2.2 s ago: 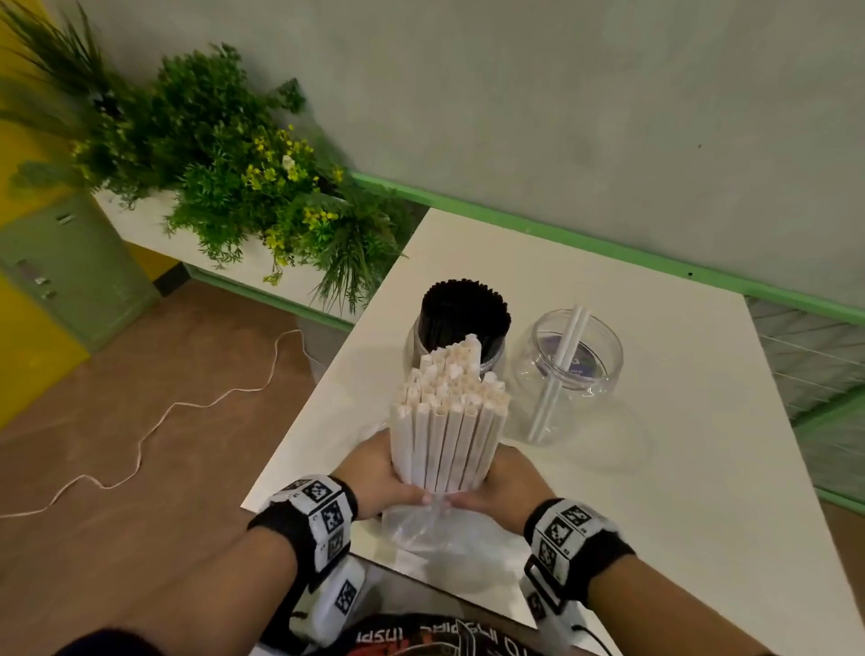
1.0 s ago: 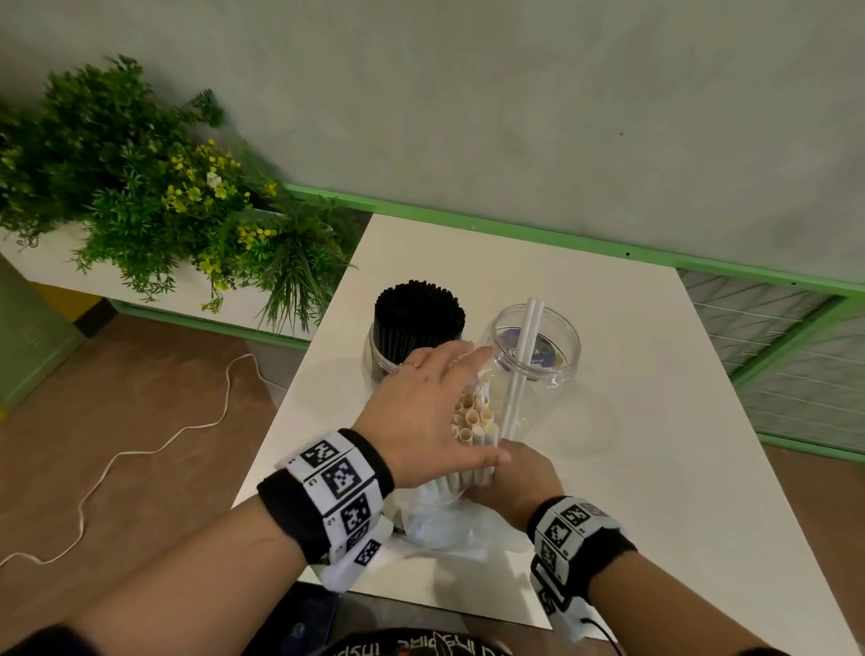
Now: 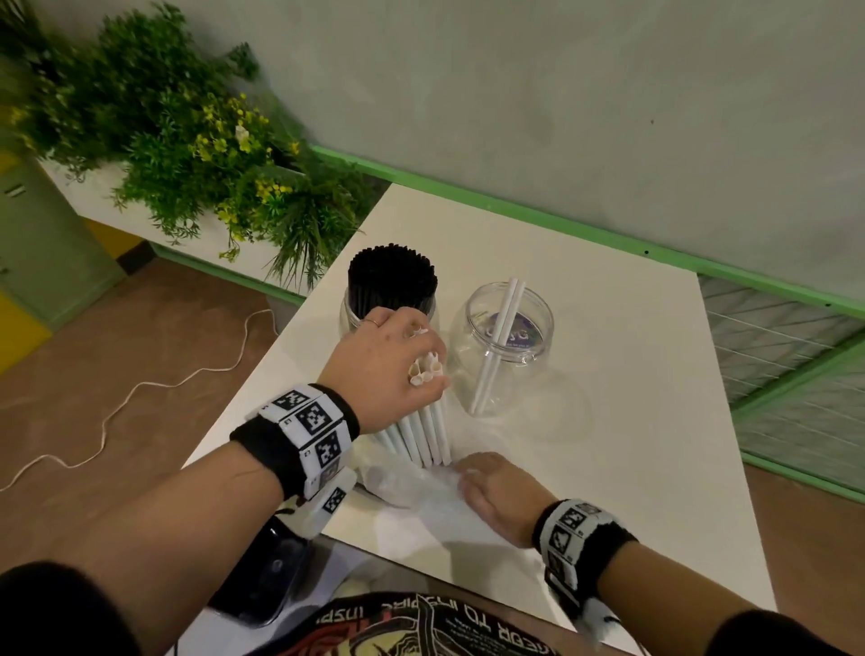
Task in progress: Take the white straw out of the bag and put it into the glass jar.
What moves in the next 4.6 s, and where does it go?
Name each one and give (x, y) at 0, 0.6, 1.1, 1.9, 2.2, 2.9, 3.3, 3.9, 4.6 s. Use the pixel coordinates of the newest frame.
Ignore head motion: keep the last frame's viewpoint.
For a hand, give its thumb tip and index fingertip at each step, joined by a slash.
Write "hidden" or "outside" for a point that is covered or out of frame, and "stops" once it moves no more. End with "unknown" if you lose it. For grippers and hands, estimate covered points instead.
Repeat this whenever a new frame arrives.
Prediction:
large bundle of white straws: (418, 417) (429, 422) (442, 426) (444, 422) (445, 423) (447, 429) (443, 427) (447, 424) (446, 414)
clear plastic bag: (426, 484) (430, 492) (434, 482) (450, 478) (455, 477) (446, 493) (450, 484) (469, 476) (469, 476)
left hand: (447, 381)/(437, 366) (459, 383)/(448, 371) (471, 392)/(462, 376) (472, 386)/(463, 373) (474, 386)/(462, 373) (480, 389)/(469, 376) (480, 391)/(470, 375) (487, 385)/(475, 370) (477, 370)/(471, 353)
right hand: (459, 488)/(461, 495) (461, 509)/(472, 444) (453, 491)/(475, 411) (491, 442)/(491, 431) (525, 457)/(494, 446) (472, 523)/(470, 497) (418, 521)/(457, 457) (452, 423)/(476, 369) (478, 367)/(474, 358)

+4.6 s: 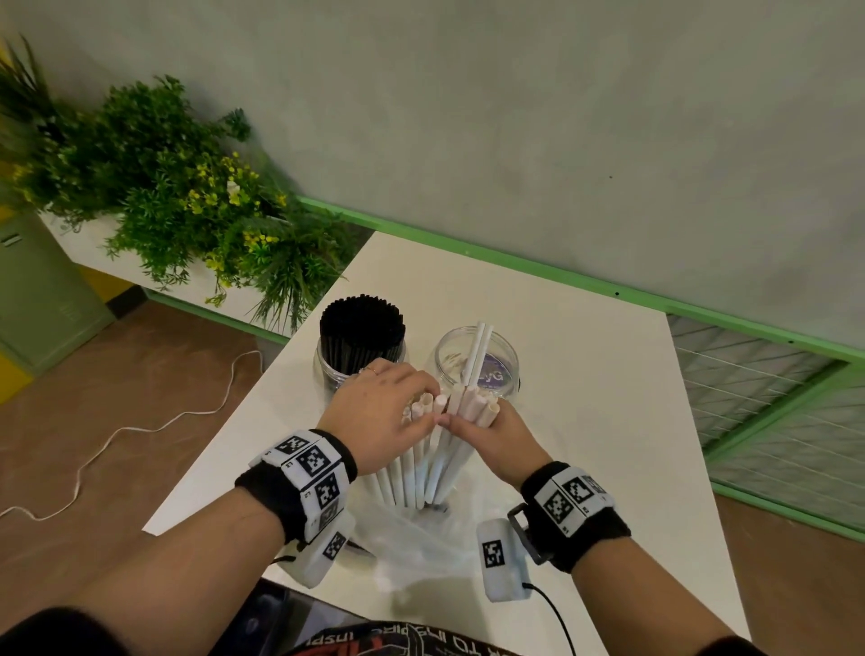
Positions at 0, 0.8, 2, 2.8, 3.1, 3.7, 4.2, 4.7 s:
large bundle of white straws: (408, 460) (398, 460) (396, 466) (393, 460) (396, 461) (377, 434) (379, 432) (363, 453)
handful of white straws: (457, 444) (508, 320) (482, 367) (473, 375) stops
left hand: (437, 416)/(435, 399) (431, 405)/(426, 395) (427, 410)/(425, 401) (437, 421)/(429, 399) (440, 424)/(435, 392) (374, 460)/(358, 379) (372, 450)/(364, 372) (391, 429)/(405, 389)
right hand: (441, 413)/(439, 403) (511, 279)/(503, 271) (503, 316)/(494, 307) (436, 420)/(444, 345) (370, 477)/(426, 373) (364, 454)/(396, 395) (364, 455)/(388, 405) (386, 436)/(393, 411)

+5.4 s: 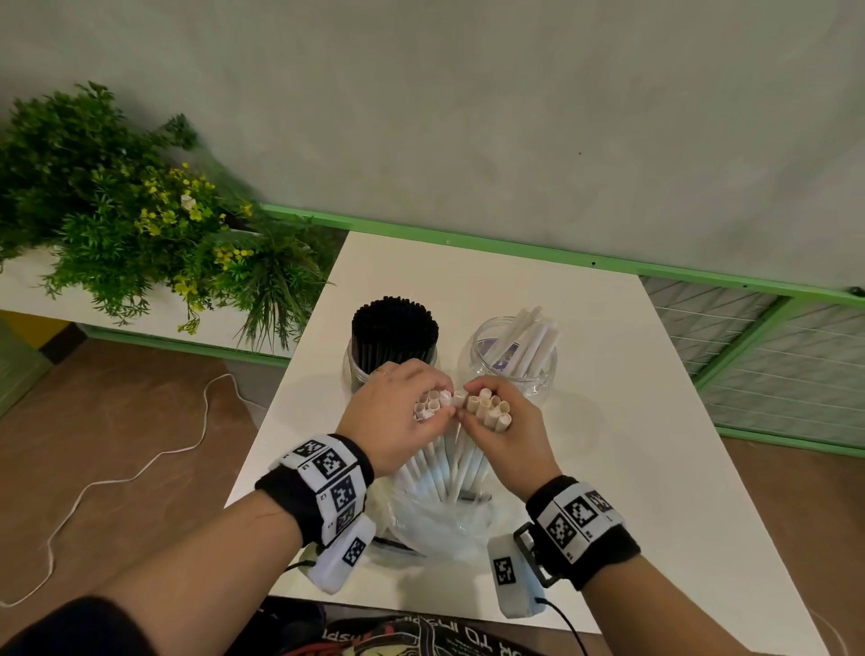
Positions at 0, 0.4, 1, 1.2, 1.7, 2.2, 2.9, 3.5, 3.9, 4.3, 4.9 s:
large bundle of white straws: (427, 457) (427, 457) (442, 453) (448, 454) stops
handful of white straws: (477, 444) (477, 443) (574, 334) (609, 279) (614, 294) (601, 301) (513, 360) (513, 353) (513, 353) (512, 350) (500, 352)
left hand: (451, 407)/(450, 396) (451, 404)/(451, 394) (457, 399)/(455, 389) (463, 401)/(460, 390) stops
right hand: (458, 412)/(465, 391) (471, 398)/(465, 375) (599, 266)/(597, 244) (651, 213)/(664, 188) (645, 246)/(659, 216) (640, 260)/(657, 231) (509, 309)/(501, 296) (500, 320)/(509, 271) (524, 306)/(529, 285) (533, 308)/(520, 298) (483, 335)/(490, 307)

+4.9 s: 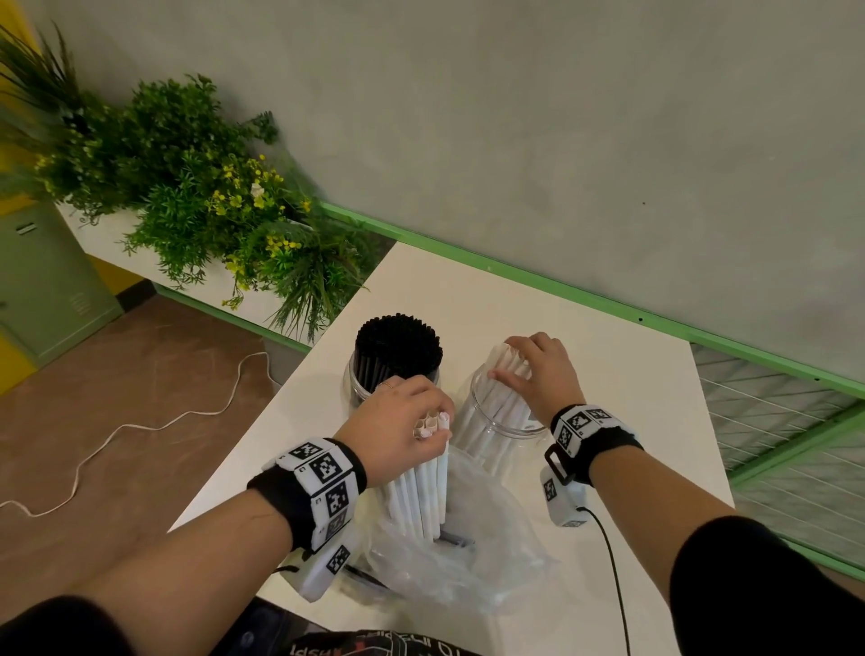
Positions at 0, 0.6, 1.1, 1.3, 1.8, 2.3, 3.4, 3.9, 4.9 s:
large bundle of white straws: (419, 484) (419, 483) (419, 484) (418, 484) (418, 484) (427, 487) (424, 499) stops
handful of white straws: hidden hidden hidden hidden hidden hidden (510, 452) (591, 339) (501, 386)
left hand: (448, 433)/(450, 422) (446, 433)/(450, 421) (446, 431)/(450, 421) (446, 433)/(450, 422) (448, 435)/(451, 423) (460, 450)/(461, 386) (453, 448)/(455, 437) stops
right hand: (491, 372)/(505, 344) (506, 352)/(522, 311) (502, 338)/(507, 333) (500, 342)/(502, 332) (517, 338)/(512, 316) (431, 474)/(440, 415) (528, 410)/(548, 387) (636, 297)/(675, 275) (535, 360)/(515, 329)

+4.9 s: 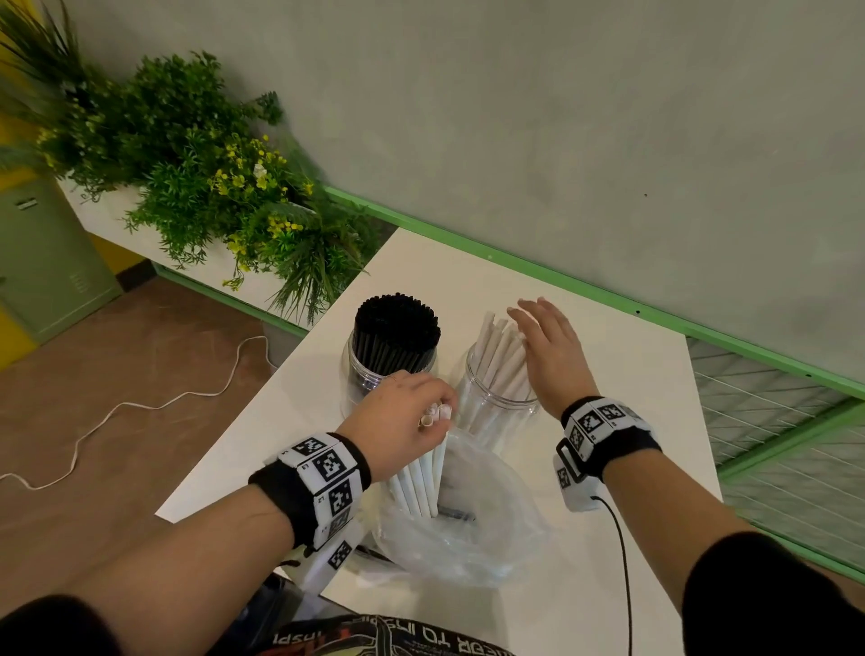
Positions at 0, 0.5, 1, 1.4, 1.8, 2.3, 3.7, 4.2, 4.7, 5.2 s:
large bundle of white straws: (420, 472) (421, 468) (422, 469) (421, 470) (414, 466) (414, 435) (411, 437) (393, 460) stops
left hand: (448, 418)/(453, 410) (448, 413)/(455, 408) (449, 415)/(456, 408) (449, 415)/(457, 406) (437, 410)/(443, 400) (411, 474)/(400, 375) (424, 450)/(425, 375) (420, 426)/(416, 413) stops
right hand: (531, 343)/(513, 312) (494, 328)/(499, 326) (500, 331)/(510, 322) (506, 327)/(512, 313) (477, 411)/(485, 392) (418, 512)/(449, 421) (402, 447)/(423, 383) (420, 433)/(431, 415) (447, 418)/(443, 398) (451, 417)/(439, 400)

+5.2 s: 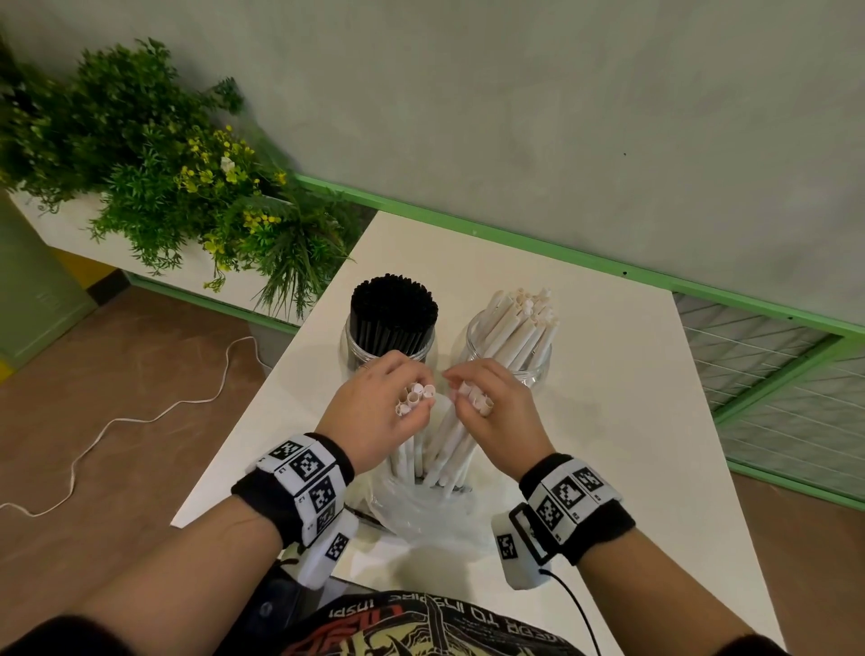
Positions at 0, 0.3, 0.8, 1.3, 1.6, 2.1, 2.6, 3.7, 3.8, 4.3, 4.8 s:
handful of white straws: (454, 438) (462, 429) (558, 297) (556, 281) (544, 302) (512, 338) (510, 344) (496, 343) stops
right hand: (459, 394)/(446, 378) (473, 377)/(456, 372) (612, 235)/(613, 222) (611, 223)/(618, 204) (583, 241)/(581, 220) (561, 280)/(553, 270) (509, 339)/(540, 314) (538, 316)/(528, 301) (540, 313)/(539, 287) (478, 324)/(523, 266) (491, 301)/(504, 270)

